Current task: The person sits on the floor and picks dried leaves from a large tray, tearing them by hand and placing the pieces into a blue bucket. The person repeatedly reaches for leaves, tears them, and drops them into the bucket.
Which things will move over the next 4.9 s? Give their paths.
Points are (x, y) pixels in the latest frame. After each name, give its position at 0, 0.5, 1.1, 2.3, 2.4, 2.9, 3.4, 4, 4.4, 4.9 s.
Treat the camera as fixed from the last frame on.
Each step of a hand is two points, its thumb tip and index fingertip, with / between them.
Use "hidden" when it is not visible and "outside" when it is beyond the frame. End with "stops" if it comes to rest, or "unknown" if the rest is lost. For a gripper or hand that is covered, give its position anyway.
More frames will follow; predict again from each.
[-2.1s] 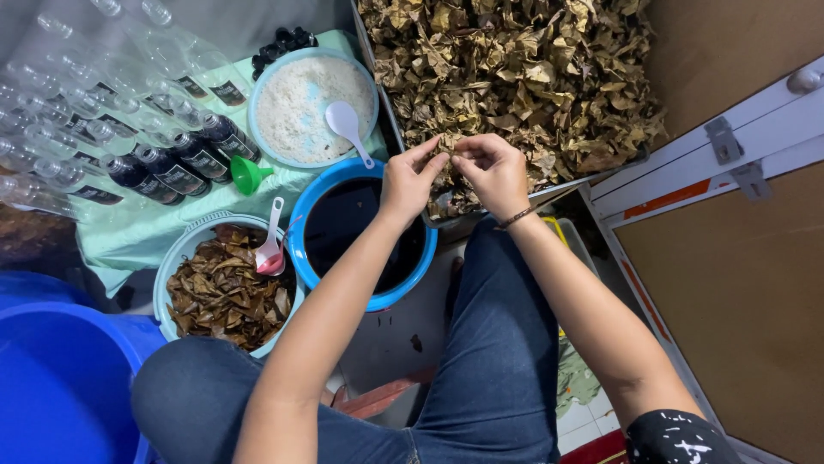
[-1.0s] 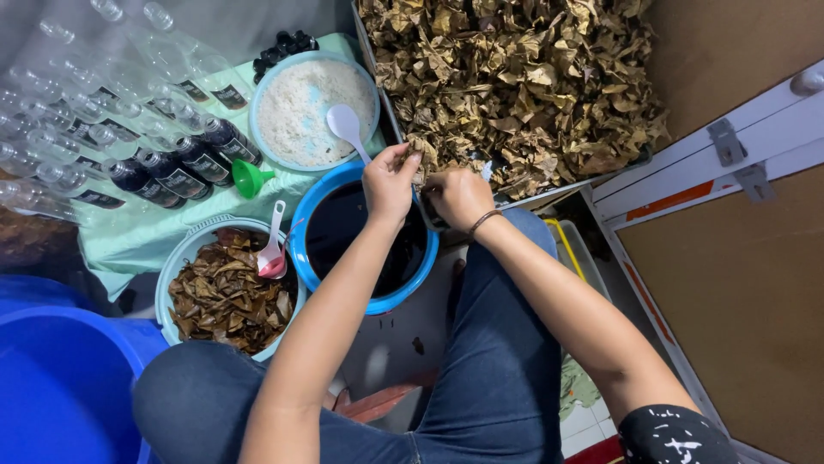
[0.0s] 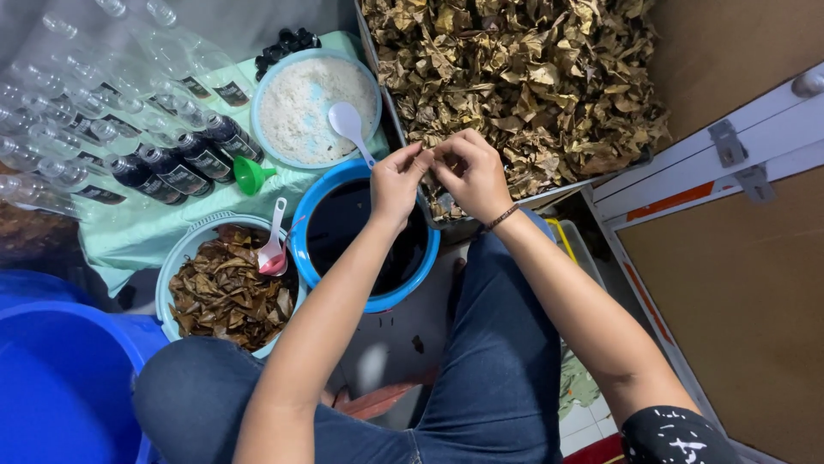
small bunch of dried brown leaves: (427, 156) (423, 164) (295, 195) outside (4, 449) outside outside outside outside outside
left hand: (432, 153)/(422, 144) (421, 164)/(412, 153) (310, 199)/(302, 191) (20, 452)/outside (17, 463)/outside outside outside outside outside outside
right hand: (438, 161)/(438, 156) (432, 180)/(435, 162) (306, 220)/(286, 204) (38, 420)/(8, 426) (39, 431)/(10, 433) (32, 444)/outside outside outside outside outside

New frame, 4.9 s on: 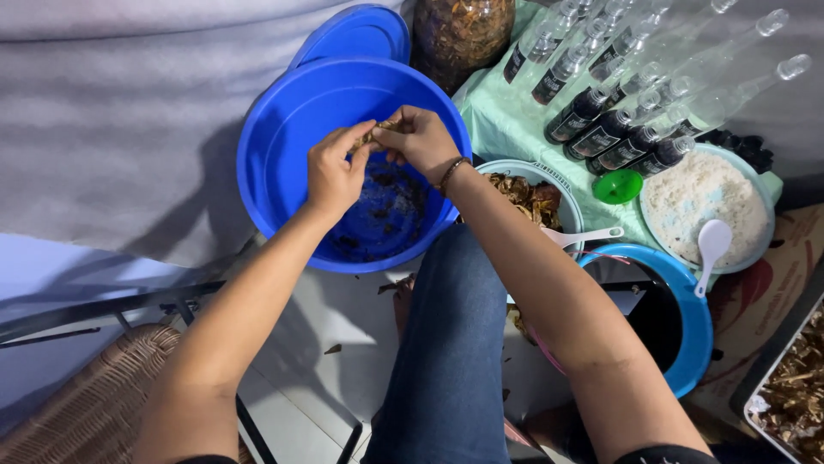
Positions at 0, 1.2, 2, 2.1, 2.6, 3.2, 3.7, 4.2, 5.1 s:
small bunch of dried brown leaves: (379, 130) (370, 123) (367, 138) (362, 131) (356, 132) (381, 133) (377, 138) (369, 130) (383, 141)
left hand: (368, 141)/(373, 117) (362, 115)/(369, 121) (366, 144)/(364, 123) (356, 138)/(359, 125) (365, 136)/(360, 149) (372, 136)/(374, 124) (367, 140)/(374, 131) (358, 127)/(368, 127) (381, 149)/(382, 134)
right hand: (374, 133)/(382, 135) (368, 126)/(377, 127) (374, 126)/(378, 133) (368, 125)/(368, 121) (372, 134)/(363, 125) (378, 149)/(379, 137) (380, 150)/(375, 140) (377, 131)/(370, 118) (385, 146)/(386, 157)

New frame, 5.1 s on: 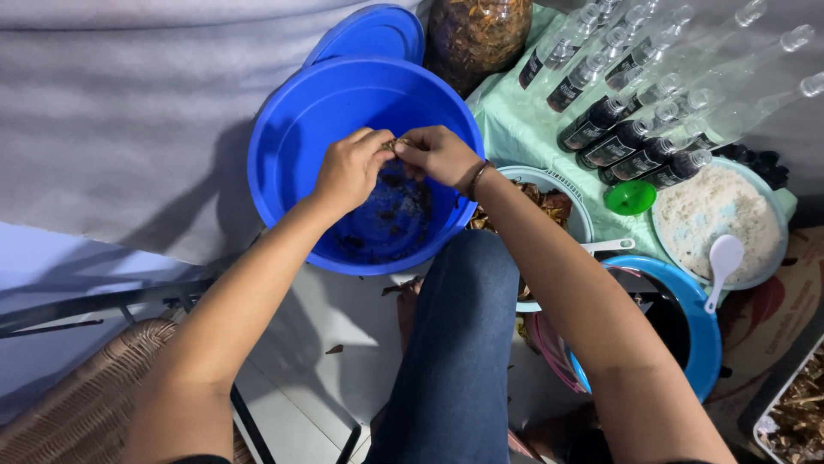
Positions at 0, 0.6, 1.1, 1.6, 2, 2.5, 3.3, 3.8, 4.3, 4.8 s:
small bunch of dried brown leaves: (395, 143) (387, 132) (396, 149) (372, 123) (380, 135) (380, 133) (380, 137) (389, 150) (370, 140) (375, 142)
left hand: (394, 151)/(394, 136) (379, 126)/(377, 127) (388, 152)/(397, 137) (360, 129)/(363, 125) (367, 134)/(373, 132) (363, 133)/(368, 127) (377, 139)/(379, 143) (386, 151)/(386, 142) (366, 140)/(376, 139) (371, 138)/(374, 149)
right hand: (397, 148)/(397, 159) (389, 139)/(388, 140) (398, 162)/(409, 172) (387, 135)/(378, 100) (389, 138)/(389, 136) (384, 139)/(387, 120) (387, 140)/(388, 127) (392, 158)/(397, 159) (394, 151)/(377, 132) (378, 145)/(385, 143)

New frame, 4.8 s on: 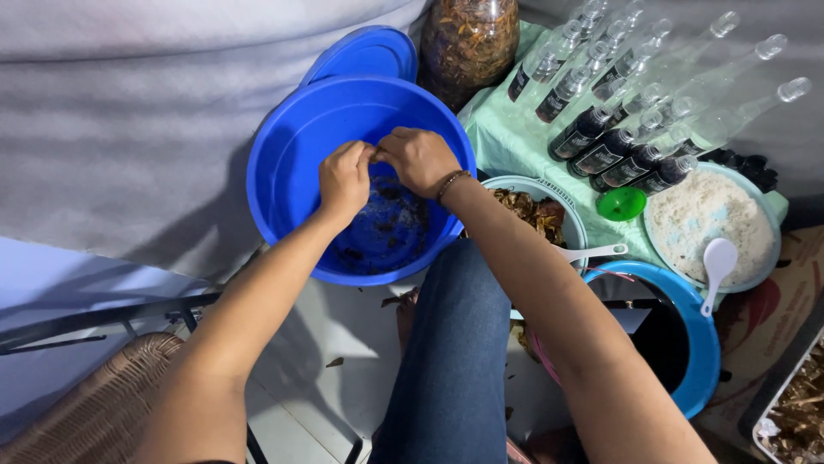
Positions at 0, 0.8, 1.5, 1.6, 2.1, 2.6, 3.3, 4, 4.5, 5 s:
small bunch of dried brown leaves: (373, 152) (378, 141) (372, 146) (372, 147) (387, 157) (376, 148) (369, 179) hidden hidden hidden
left hand: (369, 148)/(372, 159) (372, 144)/(380, 141) (369, 145)/(374, 148) (368, 144)/(373, 148) (379, 161)/(383, 155) (372, 143)/(380, 152) (365, 181)/(359, 174) (400, 180)/(388, 162) (608, 244)/(624, 220) (741, 377)/(770, 370)
right hand: (376, 155)/(383, 153) (381, 142)/(388, 118) (376, 147)/(376, 148) (377, 150)/(376, 152) (390, 163)/(391, 155) (380, 152)/(380, 148) (428, 177)/(428, 165) (682, 335)/(682, 321) outside (822, 413)/outside

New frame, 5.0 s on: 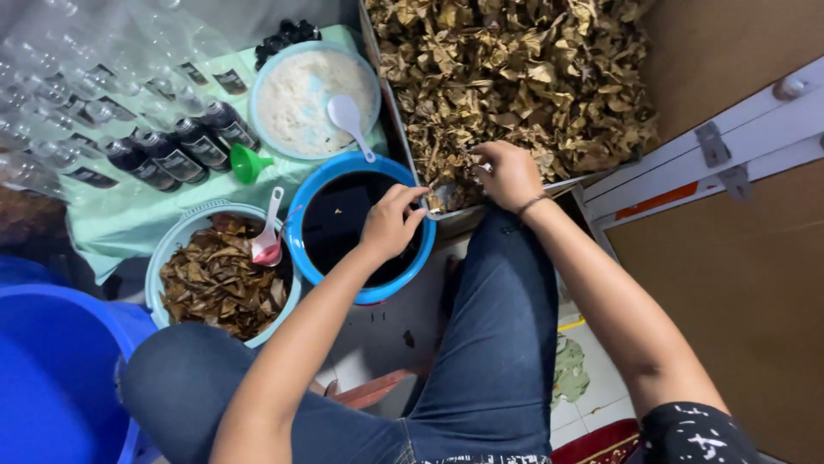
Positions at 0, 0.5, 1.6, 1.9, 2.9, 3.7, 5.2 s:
small bunch of dried brown leaf pieces: hidden (422, 187) (433, 159) (408, 164) (411, 164) (443, 156) (437, 162)
left hand: (424, 213)/(427, 191) (426, 198)/(423, 177) (424, 166)/(427, 159) (407, 168)/(408, 160) (409, 170)/(411, 163) (438, 169)/(443, 147) (427, 170)/(428, 160)
right hand: (479, 172)/(475, 154) (454, 164)/(457, 159) (454, 158)/(447, 150) (463, 173)/(461, 159) (471, 152)/(469, 144) (449, 156)/(448, 155) (445, 169)/(445, 156)

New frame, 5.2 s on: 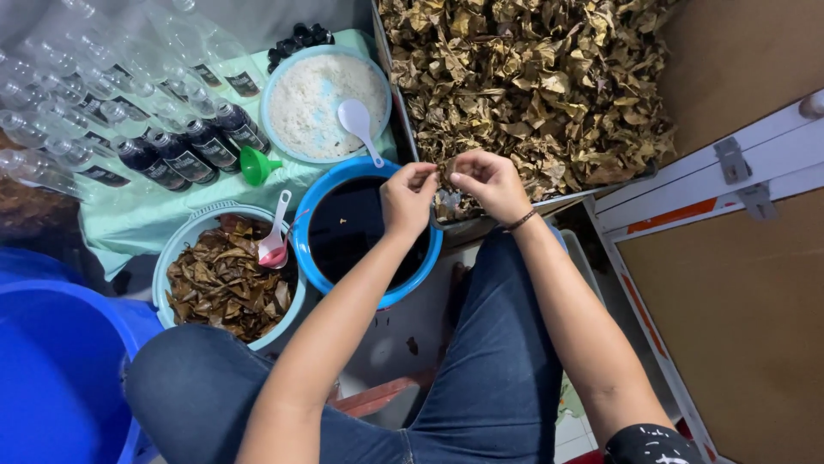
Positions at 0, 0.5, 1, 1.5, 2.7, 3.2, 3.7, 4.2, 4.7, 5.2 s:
small bunch of dried brown leaf pieces: (444, 171) (445, 167) (442, 168) (433, 166) (459, 163) (462, 173) (430, 166) (422, 156) (418, 149) (439, 146)
left hand: (434, 179)/(435, 169) (438, 167)/(445, 164) (451, 176)/(440, 169) (441, 170)/(430, 163) (461, 184)/(458, 149) (460, 184)/(460, 171) (441, 168)/(434, 160) (431, 159)/(421, 154) (424, 154)/(417, 150) (451, 156)/(443, 135)
right hand: (452, 179)/(453, 165) (453, 173)/(455, 157) (453, 178)/(449, 167) (449, 216)/(449, 204) (472, 175)/(472, 173) (468, 179)/(464, 177) (476, 207)/(480, 196) (469, 198)/(467, 193) (469, 147)/(469, 139) (447, 155)/(446, 145)

